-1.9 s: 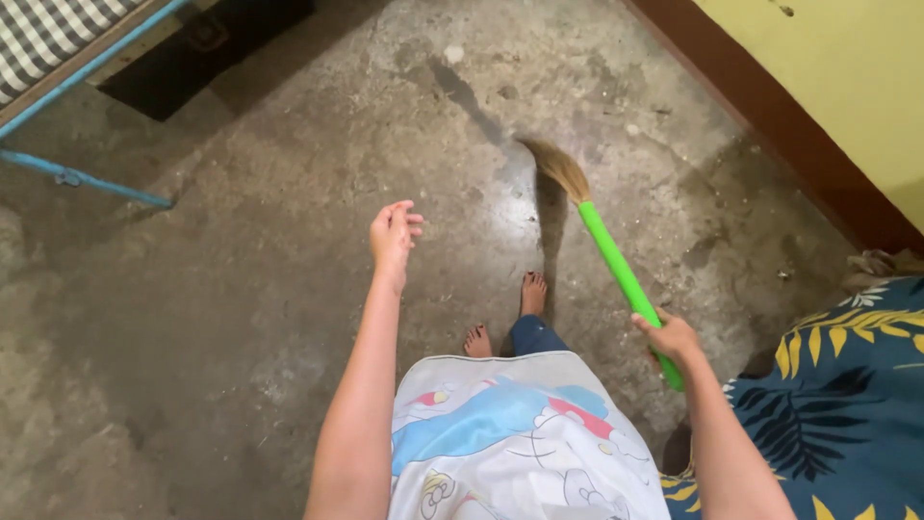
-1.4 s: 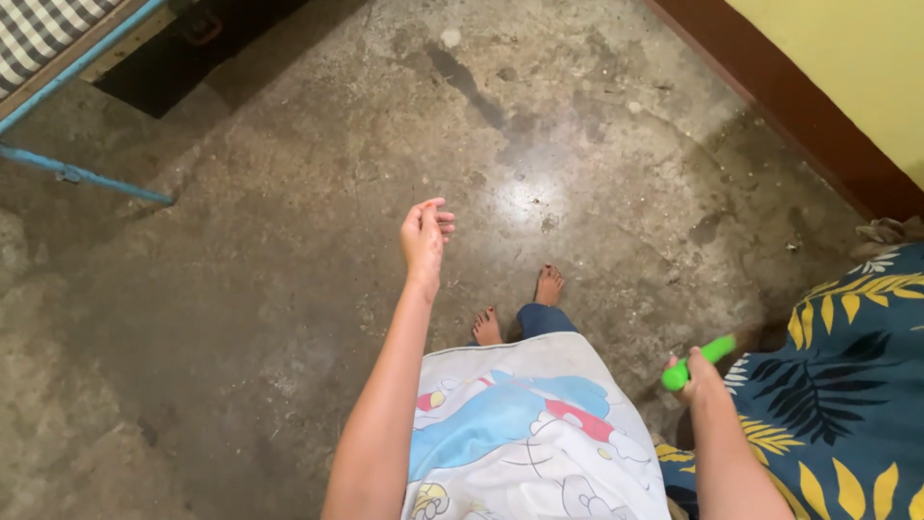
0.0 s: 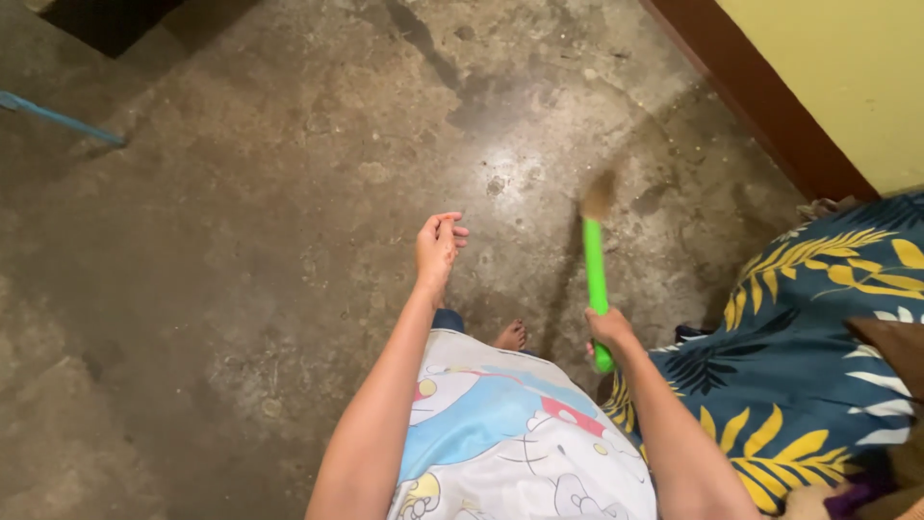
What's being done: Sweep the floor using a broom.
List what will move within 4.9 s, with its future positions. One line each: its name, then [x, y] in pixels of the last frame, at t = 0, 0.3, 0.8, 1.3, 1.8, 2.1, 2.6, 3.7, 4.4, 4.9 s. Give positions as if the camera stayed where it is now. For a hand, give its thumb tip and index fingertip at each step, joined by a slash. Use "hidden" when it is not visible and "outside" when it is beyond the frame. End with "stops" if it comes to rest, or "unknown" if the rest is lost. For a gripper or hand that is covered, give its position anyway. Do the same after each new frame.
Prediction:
grass broom with green handle: [593, 241] [618, 198] [726, 302] [694, 188] [794, 247] [723, 167] [815, 117] [751, 204] [655, 177] [584, 244]
left hand: [448, 217]/[460, 217] [507, 226]/[516, 227] [539, 198]/[546, 201] [566, 163]/[573, 166] [532, 187]/[536, 189] [568, 193]/[572, 195] [625, 224]/[617, 226] [549, 297]/[544, 289] [534, 331]/[532, 325] [525, 339]/[521, 333]
right hand: [586, 309]/[591, 321] [640, 296]/[652, 286] [700, 320]/[695, 328] [725, 275]/[730, 269] [775, 275]/[769, 289] [741, 236]/[744, 241] [820, 168]/[816, 186] [751, 271]/[764, 281] [670, 261]/[677, 272] [597, 314]/[609, 326]

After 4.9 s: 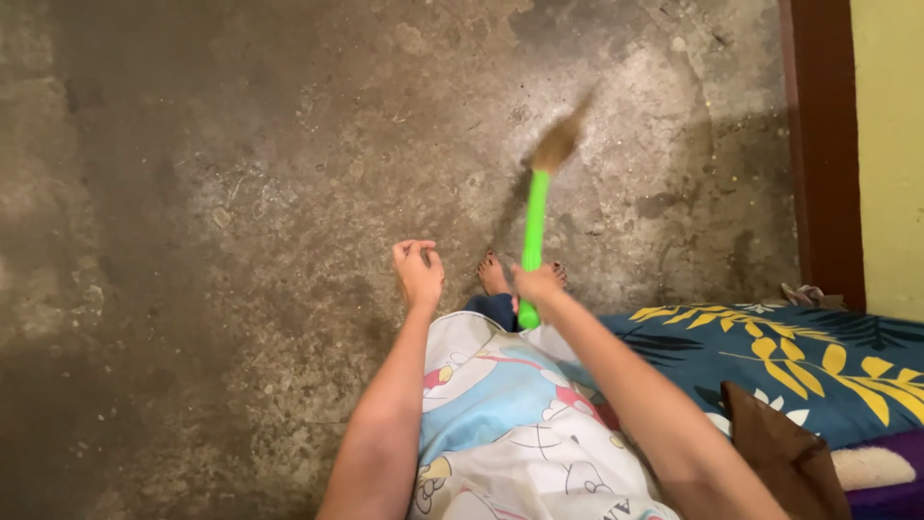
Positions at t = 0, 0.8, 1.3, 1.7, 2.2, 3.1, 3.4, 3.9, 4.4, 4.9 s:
grass broom with green handle: [537, 196] [721, 245] [649, 95] [819, 35] [688, 107] [728, 185] [622, 155] [729, 264] [553, 197] [730, 216]
left hand: [431, 253]/[432, 247] [516, 213]/[515, 208] [584, 188]/[582, 182] [584, 190]/[583, 188] [575, 185]/[574, 185] [537, 221]/[538, 220] [518, 238]/[520, 236] [473, 221]/[483, 244] [468, 231]/[479, 257] [457, 227]/[468, 254]
right hand: [512, 267]/[517, 283] [725, 231]/[720, 228] [677, 172]/[681, 185] [814, 147]/[813, 155] [695, 188]/[712, 191] [700, 259]/[695, 267] [667, 257]/[665, 265] [700, 285]/[693, 296] [583, 278]/[592, 292] [689, 295]/[675, 309]

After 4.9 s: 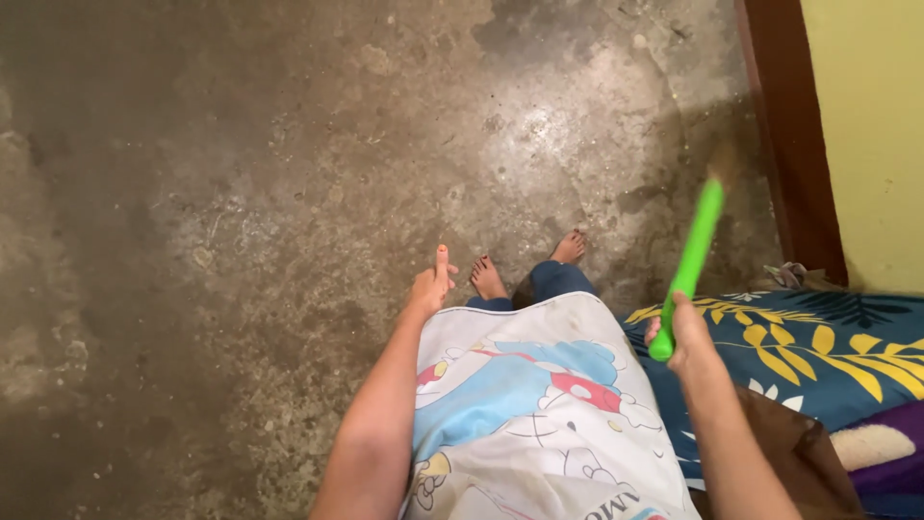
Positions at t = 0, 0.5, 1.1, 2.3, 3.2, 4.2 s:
grass broom with green handle: [707, 211] [619, 259] [698, 214] [752, 303] [625, 111] [629, 110]
left hand: [441, 249]/[455, 273] [469, 241]/[475, 266] [491, 236]/[489, 261] [517, 227]/[509, 247] [510, 215]/[512, 238] [645, 172]/[635, 197]
right hand: [677, 292]/[665, 307] [576, 291]/[575, 299] [649, 296]/[644, 306] [723, 345]/[706, 353] [701, 233]/[722, 230] [719, 176]/[729, 184]

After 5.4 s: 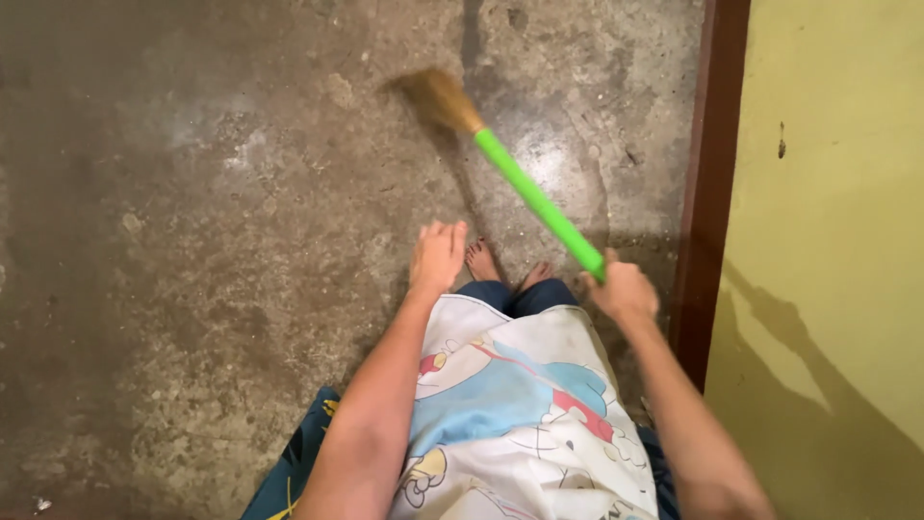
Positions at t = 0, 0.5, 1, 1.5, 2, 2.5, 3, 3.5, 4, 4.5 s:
grass broom with green handle: [504, 159] [707, 152] [571, 81] [696, 90] [455, 96] [672, 96] [543, 149] [676, 124] [542, 166] [632, 76]
left hand: [462, 227]/[456, 234] [440, 191]/[416, 177] [411, 205]/[414, 201] [385, 184]/[389, 182] [347, 177]/[355, 177] [377, 166]/[381, 168] [393, 174]/[400, 175] [404, 167]/[408, 169] [394, 170]/[400, 171] [373, 143]/[380, 149]
right hand: [584, 276]/[606, 259] [705, 225]/[709, 248] [637, 177]/[652, 191] [700, 145]/[699, 167] [519, 174]/[534, 157] [669, 205]/[680, 207] [582, 247]/[601, 232] [682, 240]/[688, 247] [599, 255]/[619, 246] [665, 195]/[675, 194]

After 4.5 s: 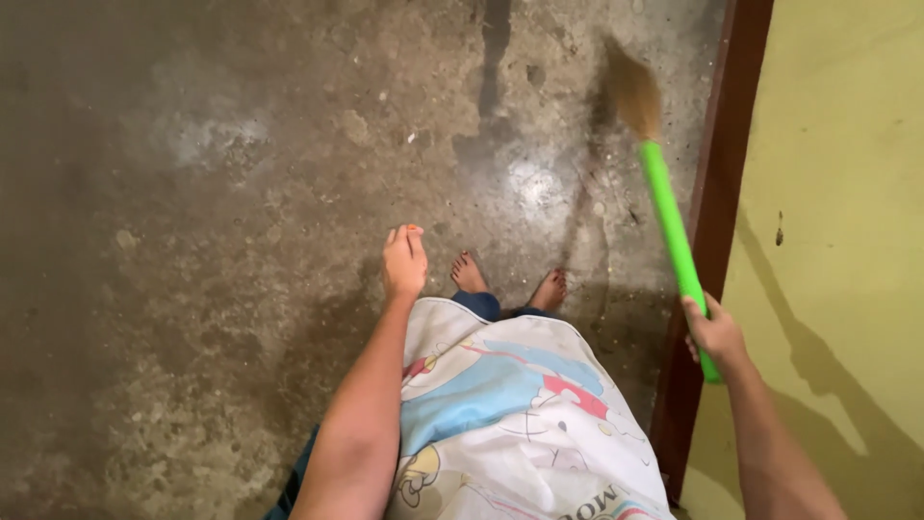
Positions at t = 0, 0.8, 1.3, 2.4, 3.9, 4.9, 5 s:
grass broom with green handle: [660, 181] [505, 131] [729, 155] [689, 28] [595, 48] [488, 163] [529, 173]
left hand: [412, 229]/[416, 231] [387, 202]/[396, 204] [390, 189]/[401, 194] [479, 135]/[477, 137] [463, 187]/[462, 187] [423, 273]/[421, 272] [425, 278]/[423, 275]
right hand: [684, 299]/[691, 293] [572, 240]/[591, 218] [705, 239]/[730, 245] [679, 116]/[689, 125] [649, 159]/[665, 139] [560, 251]/[568, 240] [576, 261]/[585, 261]

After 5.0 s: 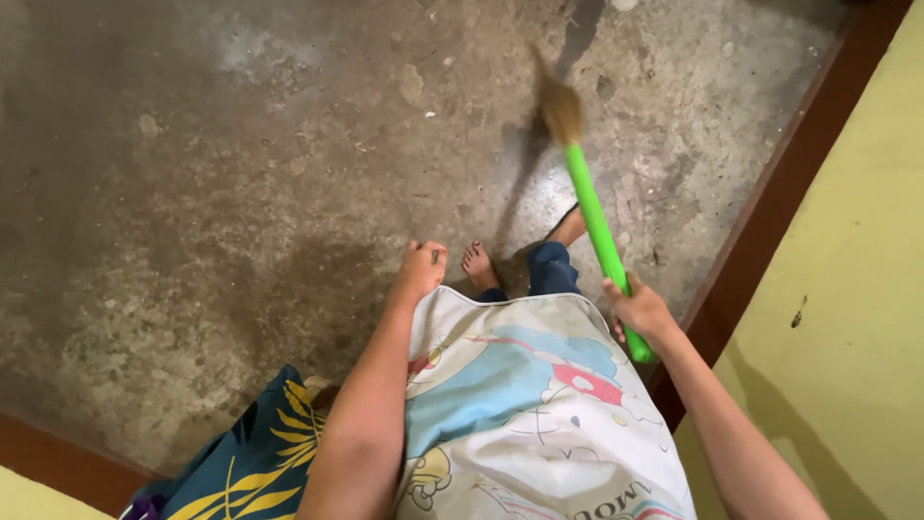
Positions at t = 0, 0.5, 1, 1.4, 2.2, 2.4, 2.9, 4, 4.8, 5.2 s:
grass broom with green handle: [583, 181] [446, 185] [741, 189] [710, 148] [817, 119] [743, 57] [886, 19] outside outside outside
left hand: [443, 253]/[441, 250] [446, 259]/[442, 257] [468, 230]/[464, 227] [507, 193]/[502, 191] [556, 153]/[552, 154] [583, 143]/[579, 143] [606, 95]/[599, 94] outside outside outside
right hand: [604, 282]/[610, 285] [509, 264]/[513, 266] [718, 301]/[722, 306] [697, 240]/[710, 248] [770, 198]/[774, 216] [740, 173]/[756, 178] [854, 155]/[861, 170] [765, 32]/[757, 55] outside outside

